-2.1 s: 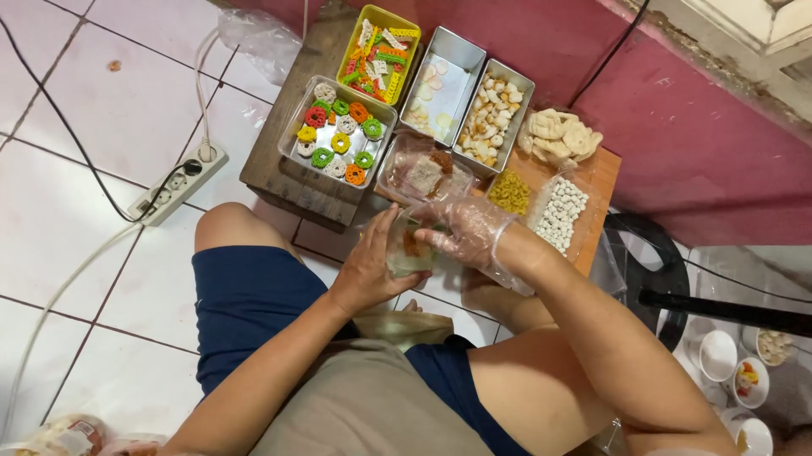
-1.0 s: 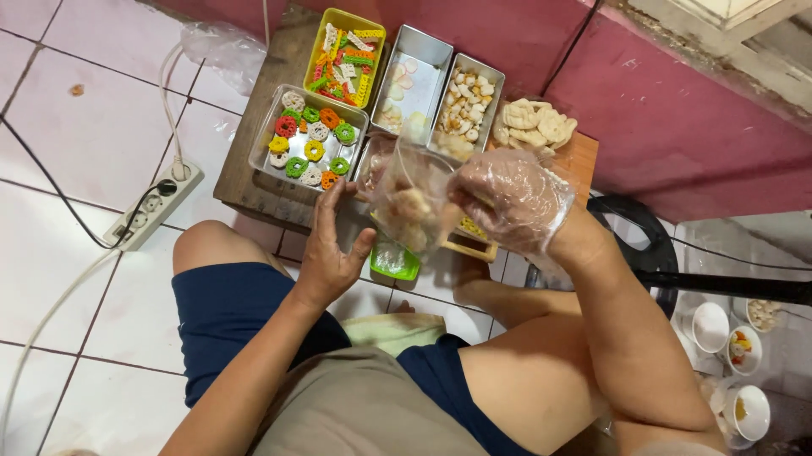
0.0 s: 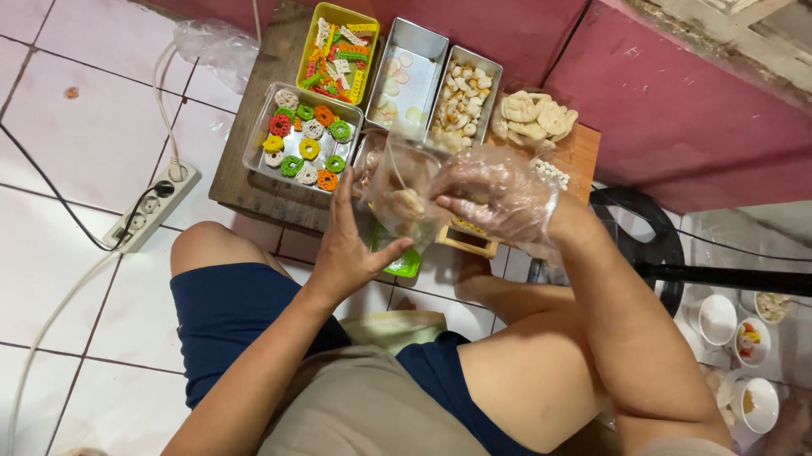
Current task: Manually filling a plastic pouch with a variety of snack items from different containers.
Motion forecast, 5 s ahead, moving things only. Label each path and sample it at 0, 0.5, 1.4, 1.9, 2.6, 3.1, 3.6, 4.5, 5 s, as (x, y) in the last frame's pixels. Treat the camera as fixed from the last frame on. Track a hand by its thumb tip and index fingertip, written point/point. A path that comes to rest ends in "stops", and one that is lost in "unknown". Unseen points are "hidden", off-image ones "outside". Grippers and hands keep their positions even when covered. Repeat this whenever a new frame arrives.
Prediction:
clear zip pouch of pale crackers: (405, 203) (372, 242) (353, 228) (356, 229) (356, 229) (362, 234) (354, 223) stops
left hand: (412, 243)/(348, 165) (368, 230)/(335, 204) (340, 223)/(334, 224) (341, 217)/(330, 220) (340, 222)/(329, 214) (353, 225)/(335, 225) (233, 179)/(215, 197) (242, 181)/(229, 205) (242, 183)/(226, 206)
right hand: (445, 195)/(430, 194) (388, 270)/(391, 257) (393, 230)/(390, 224) (409, 229)/(402, 221) (410, 234)/(415, 230) (413, 240)/(425, 234) (417, 251)/(421, 252) (394, 248)/(402, 245) (382, 264)/(388, 255)

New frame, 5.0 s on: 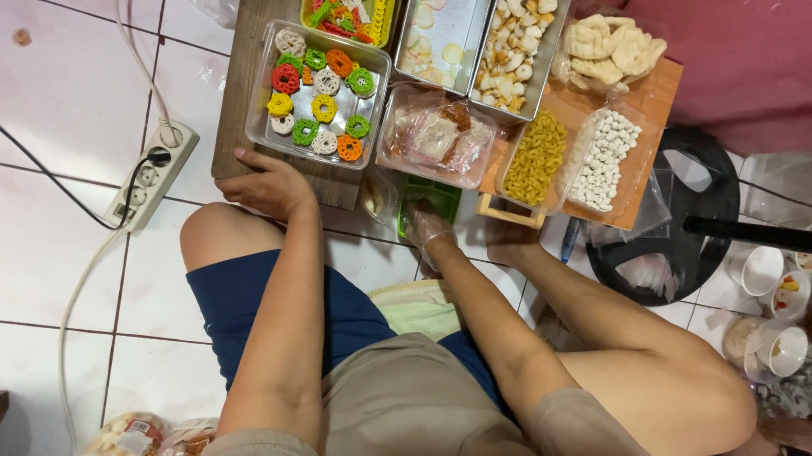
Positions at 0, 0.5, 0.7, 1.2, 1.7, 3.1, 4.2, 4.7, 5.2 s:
left hand: (239, 150)/(223, 176) (242, 149)/(228, 174) (243, 146)/(231, 172) (247, 144)/(230, 170) (245, 143)/(230, 170) (237, 143)/(216, 166) (580, 223)/(572, 210) (588, 224)/(562, 204) (574, 219)/(559, 208)
right hand: (408, 229)/(414, 215) (417, 217)/(429, 208) (422, 216)/(433, 212) (428, 204)/(440, 199) (428, 208)/(433, 200) (439, 236)/(434, 233) (614, 230)/(603, 214) (593, 221)/(600, 214) (584, 229)/(587, 223)

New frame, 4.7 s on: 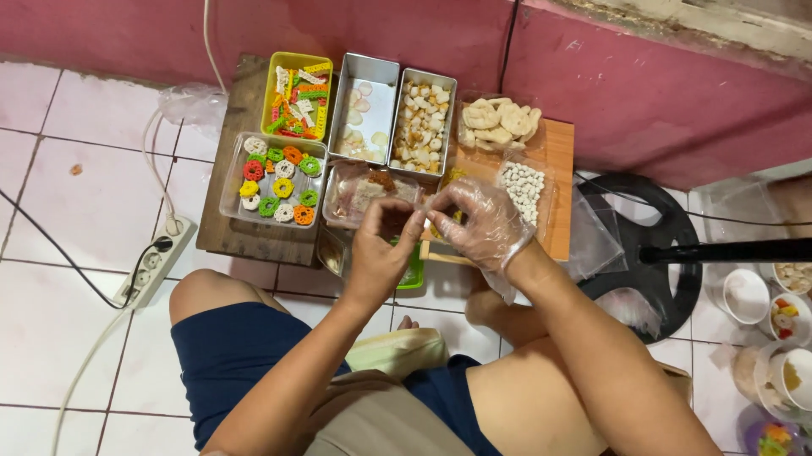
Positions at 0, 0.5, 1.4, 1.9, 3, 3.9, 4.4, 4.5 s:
small clear plastic bag: (421, 213) (416, 222) (419, 224) (421, 223) (417, 224) (398, 266) (395, 250) (393, 251)
left hand: (422, 216)/(409, 208) (411, 214)/(408, 212) (416, 215)/(418, 212) (418, 213)/(418, 215) (409, 216)/(410, 223) (409, 281)/(409, 249) (412, 260)/(409, 230) (410, 257)/(409, 229)
right hand: (429, 215)/(433, 210) (421, 220)/(423, 216) (424, 224)/(428, 215) (418, 231)/(416, 210) (433, 227)/(420, 221) (401, 271)/(416, 272) (405, 246)/(407, 246) (402, 249)/(407, 248)

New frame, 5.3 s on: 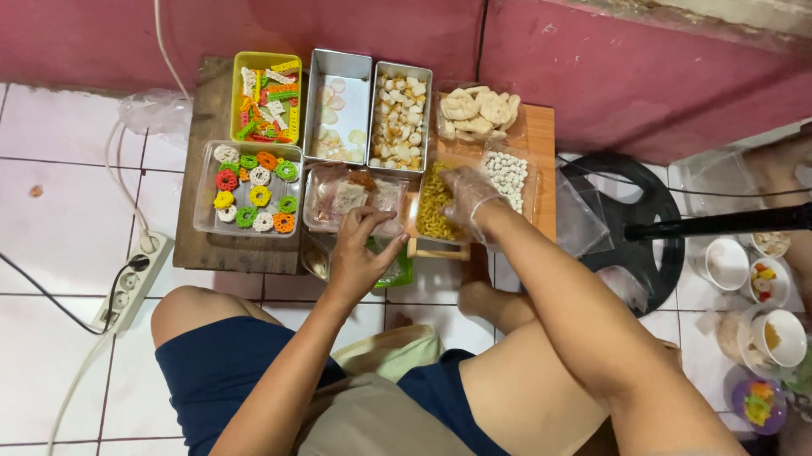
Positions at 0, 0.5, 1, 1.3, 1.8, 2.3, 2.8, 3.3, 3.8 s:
small clear plastic bag: (393, 232) (405, 233) (422, 221) (444, 209) (455, 200) stops
pinch of yellow macaroni: hidden hidden (460, 186) (471, 188) (477, 186) stops
left hand: (405, 239)/(393, 217) (420, 243)/(409, 219) (432, 232)/(424, 206) (450, 219)/(441, 194) (460, 213)/(451, 191) stops
right hand: (441, 214)/(438, 175) (446, 209)/(432, 197) (457, 199)/(453, 188) (472, 188)/(470, 180) (479, 192)/(472, 184) (477, 195)/(471, 190) (476, 196)/(470, 184) stops

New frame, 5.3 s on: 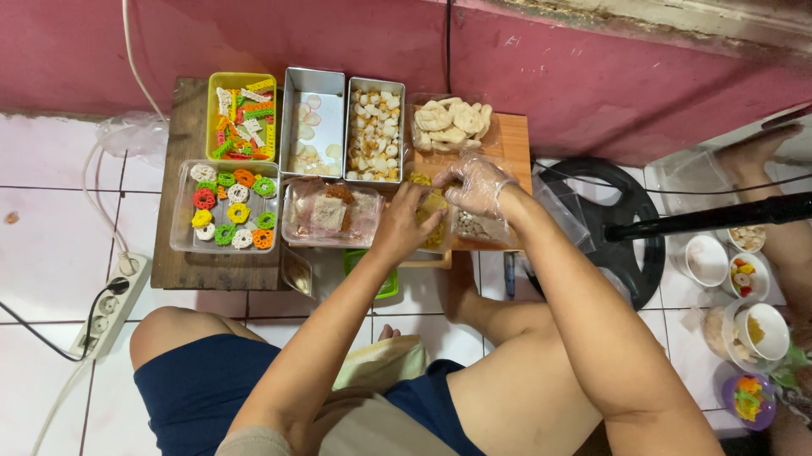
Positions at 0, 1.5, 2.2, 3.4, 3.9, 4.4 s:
small clear plastic bag: (433, 204) (417, 198) (400, 201) (430, 203) (430, 200) (404, 193)
left hand: (439, 217)/(430, 196) (424, 204)/(417, 187) (410, 207)/(399, 195) (433, 216)/(425, 196) (436, 215)/(426, 193) (415, 196)/(403, 182)
right hand: (448, 194)/(439, 188) (448, 194)/(441, 186) (439, 221)/(434, 216) (446, 201)/(438, 194) (441, 192)/(435, 186) (436, 227)/(422, 213)

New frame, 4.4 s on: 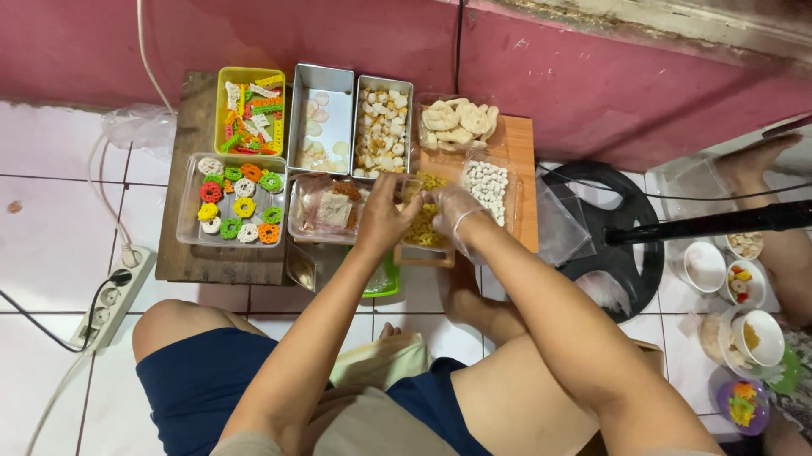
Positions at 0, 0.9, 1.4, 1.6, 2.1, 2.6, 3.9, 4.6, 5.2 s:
clear zip pouch of pale crackers: (302, 269) (302, 269) (302, 269) (302, 269) (302, 269) (302, 269) (299, 267) (314, 313) (332, 233)
small clear plastic bag: (411, 191) (421, 199) (430, 197) (432, 196) (427, 190) (425, 191) (438, 168) (451, 160) (465, 135)
pinch of yellow macaroni: hidden hidden hidden hidden hidden hidden (434, 177) (448, 168) (462, 141)
left hand: (423, 195)/(410, 180) (423, 213)/(414, 195) (435, 214)/(425, 194) (437, 214)/(427, 193) (434, 211)/(425, 189) (435, 201)/(428, 182) (295, 272)/(285, 291) (299, 311)/(291, 329) (316, 221)/(300, 259)
right hand: (441, 226)/(428, 212) (435, 198)/(430, 182) (436, 194)/(438, 185) (447, 189)/(439, 182) (443, 186)/(435, 183) (437, 199)/(439, 193) (464, 169)/(463, 163) (476, 154)/(478, 152) (501, 131)/(512, 116)

